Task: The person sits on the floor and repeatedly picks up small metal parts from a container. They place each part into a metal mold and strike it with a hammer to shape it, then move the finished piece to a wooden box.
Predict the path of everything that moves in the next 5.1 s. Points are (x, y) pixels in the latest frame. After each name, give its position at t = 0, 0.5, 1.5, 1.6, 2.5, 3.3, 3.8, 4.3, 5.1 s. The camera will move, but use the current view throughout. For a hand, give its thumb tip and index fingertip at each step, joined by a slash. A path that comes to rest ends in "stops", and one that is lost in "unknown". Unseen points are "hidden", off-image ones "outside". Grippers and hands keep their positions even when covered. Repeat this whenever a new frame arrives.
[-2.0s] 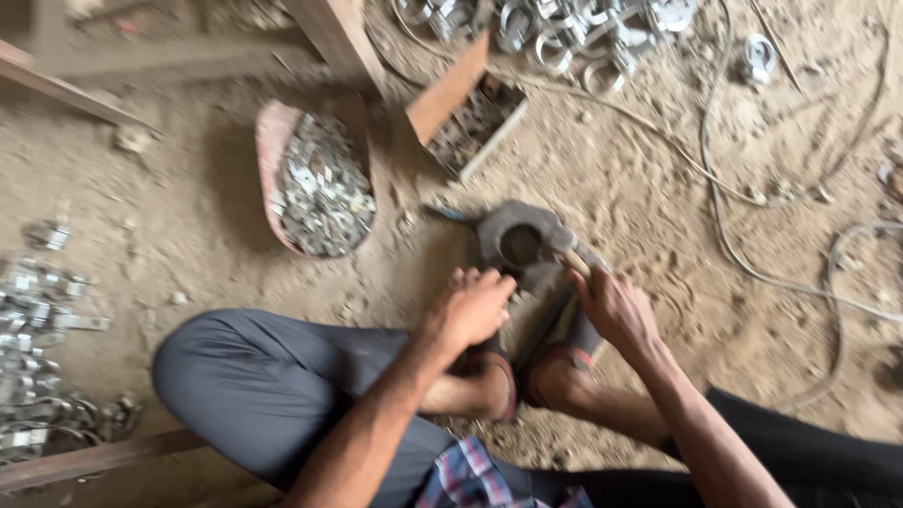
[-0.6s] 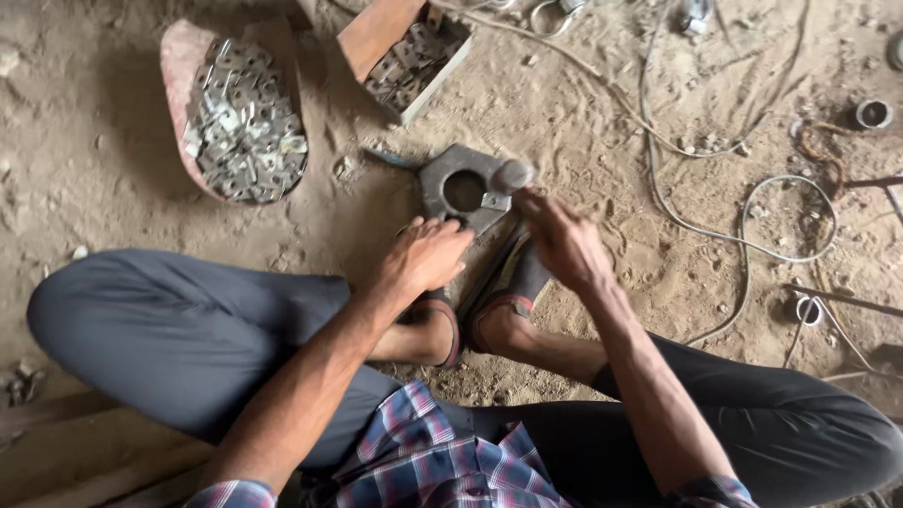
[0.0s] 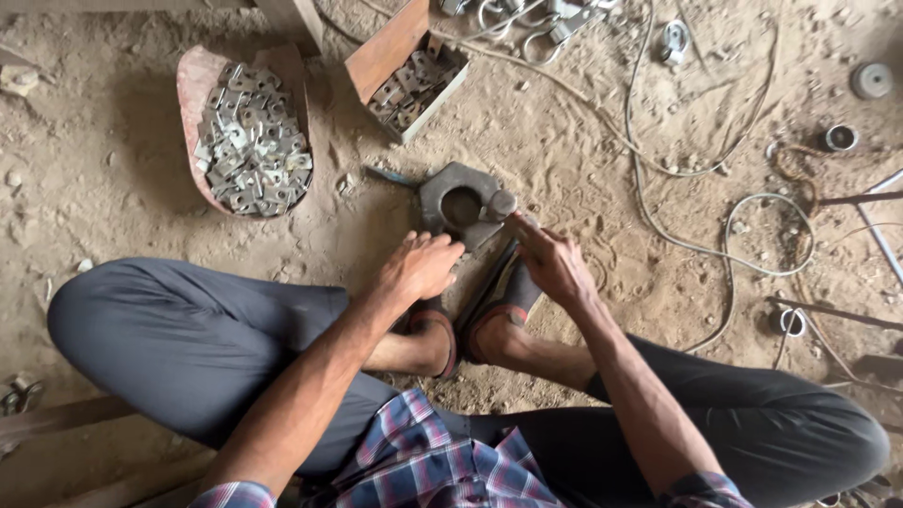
hammer with wooden handle: (512, 217) (536, 240) (531, 214) (504, 211) (521, 216) (513, 202) (524, 206) (495, 195) (492, 199)
left hand: (452, 279)/(454, 255) (480, 279)/(490, 244) (458, 281)/(467, 239) (443, 278)/(450, 235) (446, 278)/(450, 240) (451, 274)/(450, 233) (441, 271)/(445, 230) (433, 263)/(433, 229) (425, 268)/(427, 232)
right hand: (521, 246)/(516, 215) (558, 268)/(550, 241) (535, 255)/(539, 225) (518, 246)/(523, 217) (527, 243)/(527, 212) (523, 233)/(513, 202) (540, 239)/(542, 205) (528, 240)/(533, 205) (495, 226)/(494, 205)

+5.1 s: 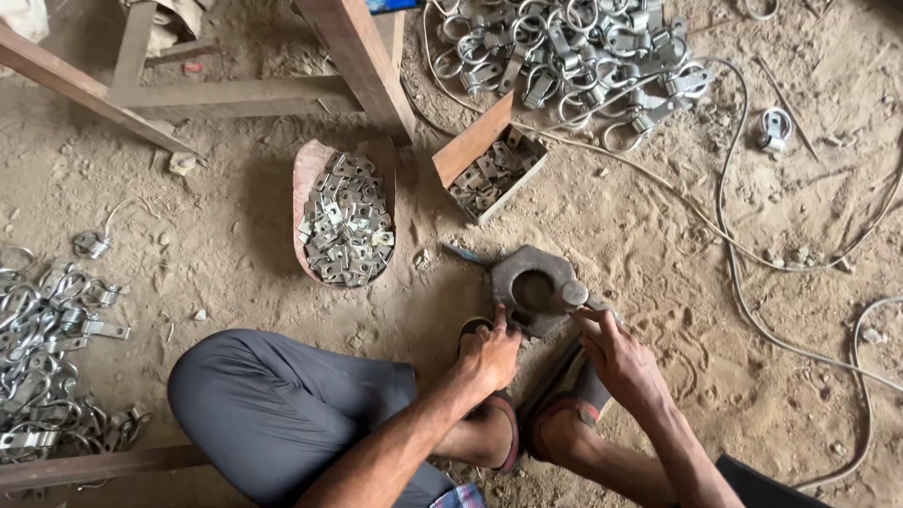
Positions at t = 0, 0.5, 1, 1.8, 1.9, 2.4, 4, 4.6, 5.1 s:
left hand: (509, 367)/(514, 330) (504, 364)/(512, 334) (510, 364)/(512, 337) (505, 363)/(509, 352) (506, 364)/(509, 352) (506, 364)/(511, 347) (493, 341)/(488, 341) (517, 367)/(517, 335) (514, 367)/(515, 334)
right hand: (584, 338)/(585, 315) (589, 336)/(589, 312) (588, 340)/(601, 312) (592, 342)/(608, 309) (592, 342)/(607, 311) (591, 342)/(600, 316) (589, 324)/(591, 298) (599, 335)/(606, 314) (595, 335)/(604, 316)

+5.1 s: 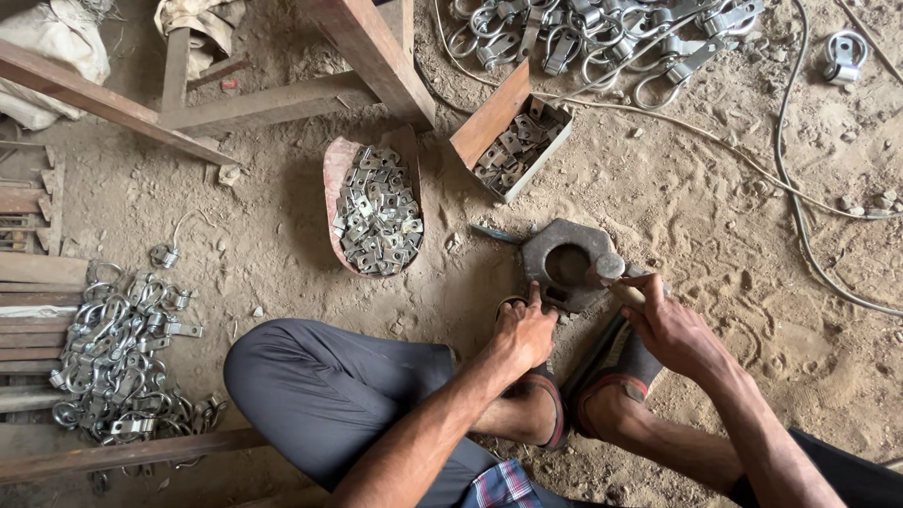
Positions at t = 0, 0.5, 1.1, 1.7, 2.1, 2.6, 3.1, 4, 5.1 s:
hammer with wooden handle: (621, 281) (617, 284) (617, 283) (619, 282) (621, 281) (622, 282) (650, 253) (648, 288) (654, 287)
left hand: (549, 346)/(549, 313) (547, 347)/(547, 313) (549, 345)/(546, 313) (550, 345)/(548, 312) (552, 344)/(550, 312) (552, 332)/(552, 309) (547, 322)/(554, 300) (569, 302)/(584, 268) (576, 278)/(597, 267)
right hand: (627, 310)/(638, 289) (625, 312)/(636, 293) (625, 311)/(635, 292) (628, 311)/(638, 292) (629, 309)/(637, 288) (625, 308)/(634, 280) (648, 283)/(661, 269) (646, 316)/(650, 283) (654, 321)/(673, 294)

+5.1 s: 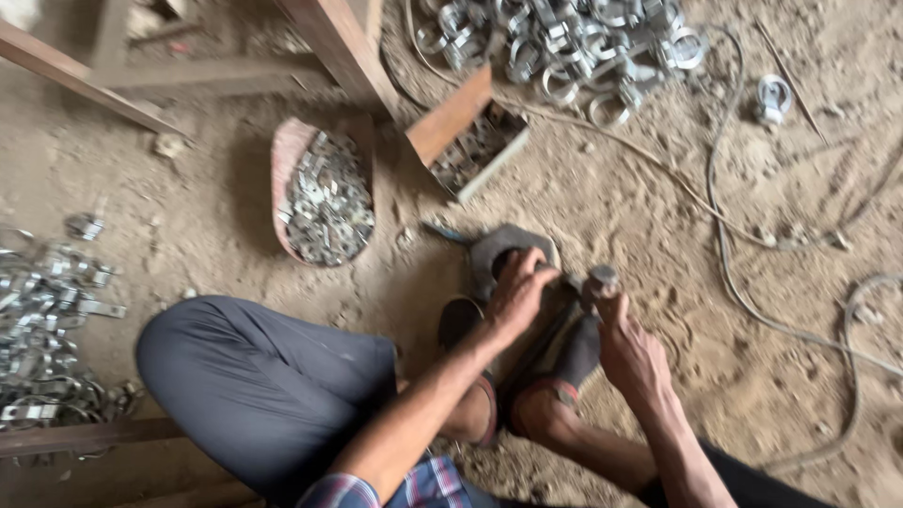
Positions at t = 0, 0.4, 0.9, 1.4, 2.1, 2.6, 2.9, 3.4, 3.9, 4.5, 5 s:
hammer with wooden handle: (604, 292) (605, 290) (589, 261) (562, 266) (564, 278) stops
left hand: (534, 280)/(553, 271) (539, 292)/(536, 257) (475, 354)/(484, 313) (493, 351)/(499, 309) (489, 354)/(495, 326) (497, 370)/(500, 343) (496, 360)/(502, 327) stops
right hand: (602, 325)/(620, 299) (608, 318)/(618, 297) (589, 292)/(601, 282) (565, 292)/(573, 276) (564, 309)/(573, 289) (565, 304)/(577, 286) (565, 305)/(578, 287) (568, 307)/(581, 288) stops

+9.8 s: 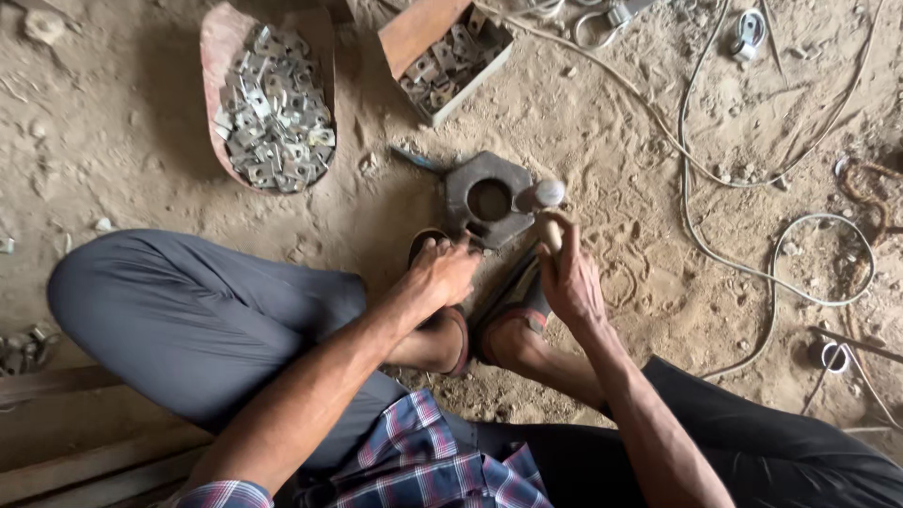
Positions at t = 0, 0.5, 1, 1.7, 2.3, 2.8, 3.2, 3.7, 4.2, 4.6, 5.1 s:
right hand: (545, 246)/(558, 215) (548, 245)/(555, 227) (553, 239)/(567, 213) (529, 253)/(535, 222) (540, 256)/(548, 224) (540, 258)/(551, 223) (540, 257)/(550, 224) (540, 257)/(550, 223) (539, 257)/(550, 222) (540, 257)/(553, 222) (538, 257)/(550, 232)

